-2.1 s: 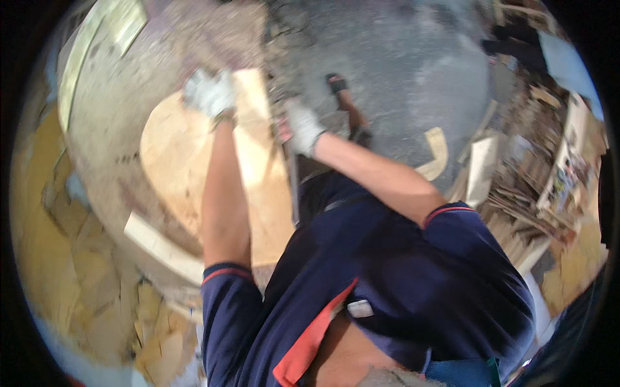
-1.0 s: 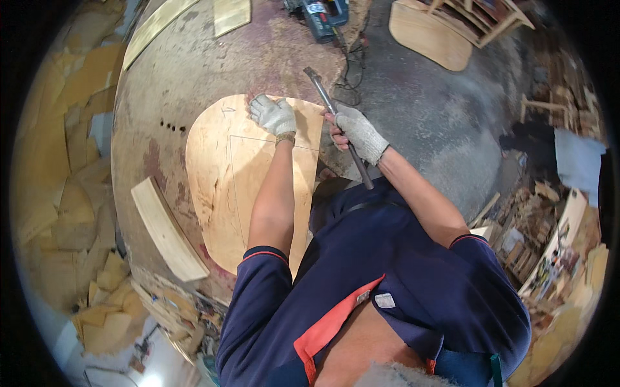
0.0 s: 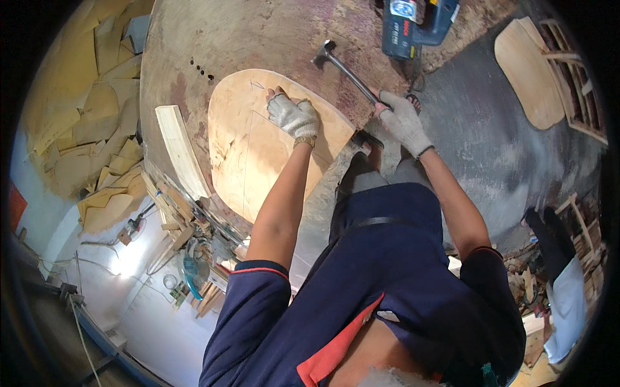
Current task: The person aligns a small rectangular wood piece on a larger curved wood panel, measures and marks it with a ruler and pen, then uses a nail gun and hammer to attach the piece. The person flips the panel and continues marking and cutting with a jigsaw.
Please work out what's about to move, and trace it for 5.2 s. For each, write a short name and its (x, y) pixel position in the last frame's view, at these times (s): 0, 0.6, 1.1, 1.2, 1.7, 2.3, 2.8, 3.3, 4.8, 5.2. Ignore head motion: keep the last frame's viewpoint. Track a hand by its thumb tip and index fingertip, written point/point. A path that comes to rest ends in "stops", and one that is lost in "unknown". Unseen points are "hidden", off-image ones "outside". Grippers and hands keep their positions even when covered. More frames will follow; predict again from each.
large rounded plywood panel: (269, 143) (263, 138) (259, 131) (258, 131) (261, 147) (264, 156) stops
metal claw hammer: (356, 82) (303, 53) (299, 49) (298, 49) (265, 22) stops
left hand: (295, 99)/(277, 89) (302, 105)/(283, 93) (306, 108)/(287, 93) (306, 108)/(287, 93) (309, 98)/(289, 86) (316, 81)/(293, 70) (262, 210)/(257, 213) (275, 203)/(275, 198) (356, 213)/(358, 211) (354, 230)/(355, 229)
right hand: (379, 109)/(374, 94) (330, 75)/(328, 66) (330, 75)/(328, 65) (330, 76)/(328, 65) (296, 38)/(293, 23) (342, 98)/(350, 88) (350, 80)/(355, 77) (351, 66)/(362, 71) (413, 100)/(412, 113) (468, 185)/(470, 185)

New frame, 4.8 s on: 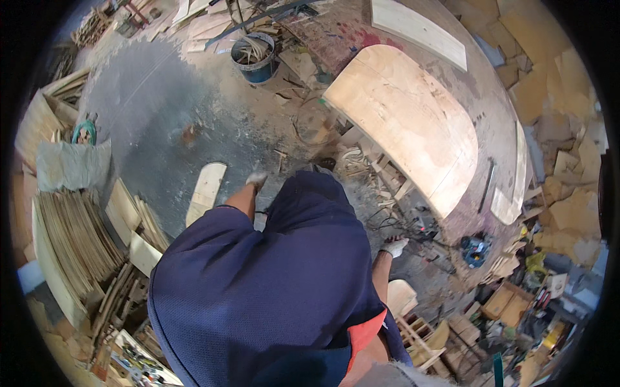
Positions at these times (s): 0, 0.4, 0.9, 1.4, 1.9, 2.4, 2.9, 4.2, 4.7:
large rounded plywood panel: (409, 124) (409, 124) (409, 124) (409, 124) (409, 124) (409, 124) (409, 124) (409, 124) (398, 129)
teal pneumatic nail gun: hidden hidden hidden hidden (297, 98) (273, 107) (336, 144) (440, 177) (453, 181)
left hand: (267, 174)/(260, 173) (244, 172)/(236, 169) (306, 106)/(302, 100) (317, 98)/(317, 97) (294, 102)/(295, 101) (274, 134)/(275, 133) (326, 181)/(328, 179) (424, 170)/(422, 179) (334, 117)/(333, 124)
right hand: (410, 239)/(400, 237) (330, 285)/(324, 286) (303, 286)/(299, 287) (203, 277)/(200, 280) (178, 269)/(175, 272) (234, 255)/(232, 256) (322, 254)/(333, 261) (425, 191)/(440, 192) (442, 179)/(443, 185)

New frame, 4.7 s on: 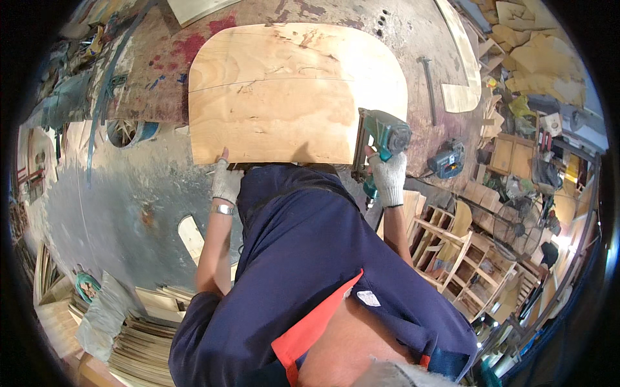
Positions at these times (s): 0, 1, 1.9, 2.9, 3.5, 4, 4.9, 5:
teal pneumatic nail gun: (382, 140) (375, 120) (369, 114) (286, 104) (285, 147) (263, 223) (210, 119) (212, 116)
left hand: (224, 151)/(230, 151) (232, 142)/(233, 139) (232, 141)/(236, 137) (236, 141)/(241, 142) (246, 154)/(260, 150) (243, 230)/(249, 212) (191, 118)/(198, 118) (191, 114)/(198, 114)
right hand: (368, 147)/(373, 150) (367, 122)/(373, 120) (362, 118)/(364, 114) (281, 116)/(290, 110) (289, 162)/(282, 134) (293, 221)/(255, 202) (367, 197)/(370, 185) (366, 200)/(370, 188)

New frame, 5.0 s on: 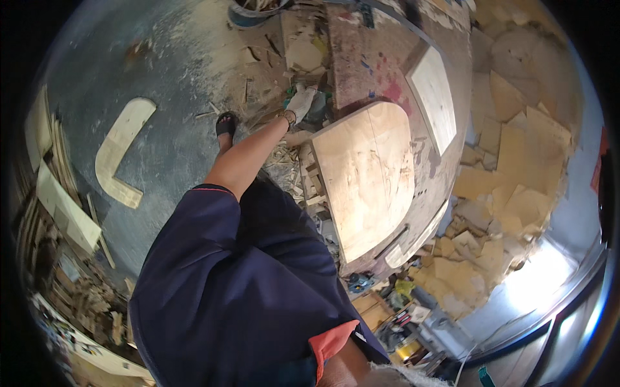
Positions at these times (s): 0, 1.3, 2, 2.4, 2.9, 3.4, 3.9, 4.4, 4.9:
large rounded plywood panel: (366, 177) (366, 177) (359, 180) (358, 179) (359, 180) (372, 191) (445, 199) (448, 168) (443, 157)
metal claw hammer: (391, 242) (391, 233) (366, 235) (375, 228) (373, 227) (386, 245) (416, 282) (412, 234) (422, 203)
left hand: (313, 85)/(304, 84) (276, 169)/(299, 152) (308, 164)/(327, 168) (310, 167)/(328, 170) (311, 167)/(329, 169) (323, 184)/(348, 185) (460, 197)/(470, 186) (478, 174)/(484, 148) (476, 173)/(481, 157)
right hand: (316, 262)/(320, 256) (372, 237)/(376, 240) (345, 230)/(352, 225) (345, 227)/(364, 222) (345, 228)/(361, 221) (364, 242)/(376, 240) (399, 276)/(395, 271) (400, 229)/(390, 228) (409, 197)/(400, 194)

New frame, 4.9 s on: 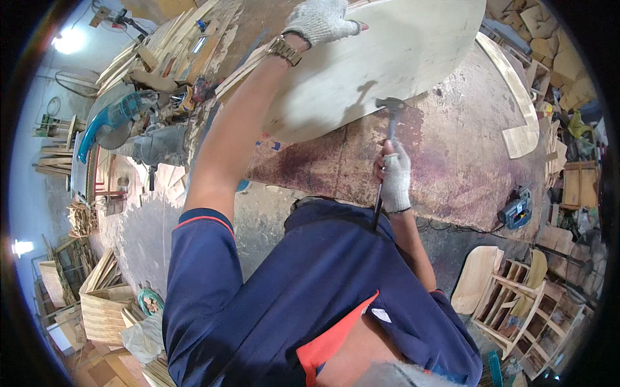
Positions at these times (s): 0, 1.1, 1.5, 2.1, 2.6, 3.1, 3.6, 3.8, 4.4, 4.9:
large rounded plywood panel: (363, 63) (367, 59) (371, 53) (374, 54) (367, 59) (369, 62) (378, 62) (376, 53) (370, 66) (383, 96)
metal claw hammer: (389, 134) (418, 165) (411, 115) (441, 53) (370, 102) (295, 160) (464, 106) (418, 155) (269, 140) (248, 130)
left hand: (360, 28)/(340, 18) (348, 25)/(317, 11) (348, 34)/(311, 12) (350, 36)/(318, 19) (354, 32)/(325, 19) (359, 35)/(334, 21) (356, 32)/(333, 19) (380, 28)/(348, 12) (399, 38)/(372, 28) (412, 81)/(395, 66)
right hand: (388, 141)/(381, 150) (421, 166)/(415, 168) (411, 144)/(414, 127) (433, 71)/(442, 62) (380, 149)/(384, 121) (314, 178)/(302, 169) (460, 130)/(456, 126) (424, 163)/(416, 158) (288, 169)/(285, 156) (392, 178)/(391, 180)

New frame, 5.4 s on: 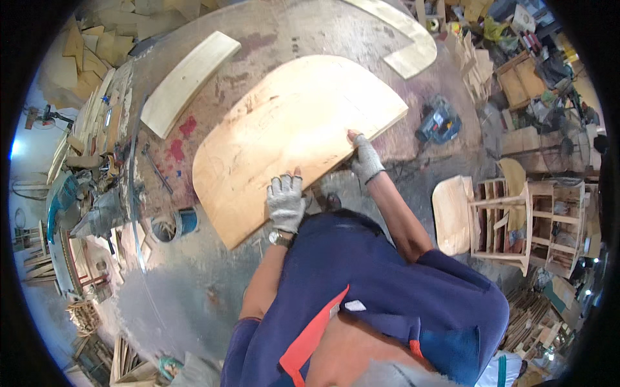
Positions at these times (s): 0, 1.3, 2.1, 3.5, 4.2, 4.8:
large rounded plywood panel: (291, 135) (285, 171) (293, 170) (310, 173) stops
left hand: (298, 198)/(296, 169) (197, 212)/(205, 209) (202, 209)/(203, 209) (332, 114)/(322, 106) (327, 118)/(316, 111) (329, 120)/(317, 111)
right hand: (351, 130)/(344, 131) (373, 175)/(382, 189) (383, 183)/(381, 200) (372, 225)/(372, 235) (446, 129)/(450, 144) (455, 127)/(448, 128)

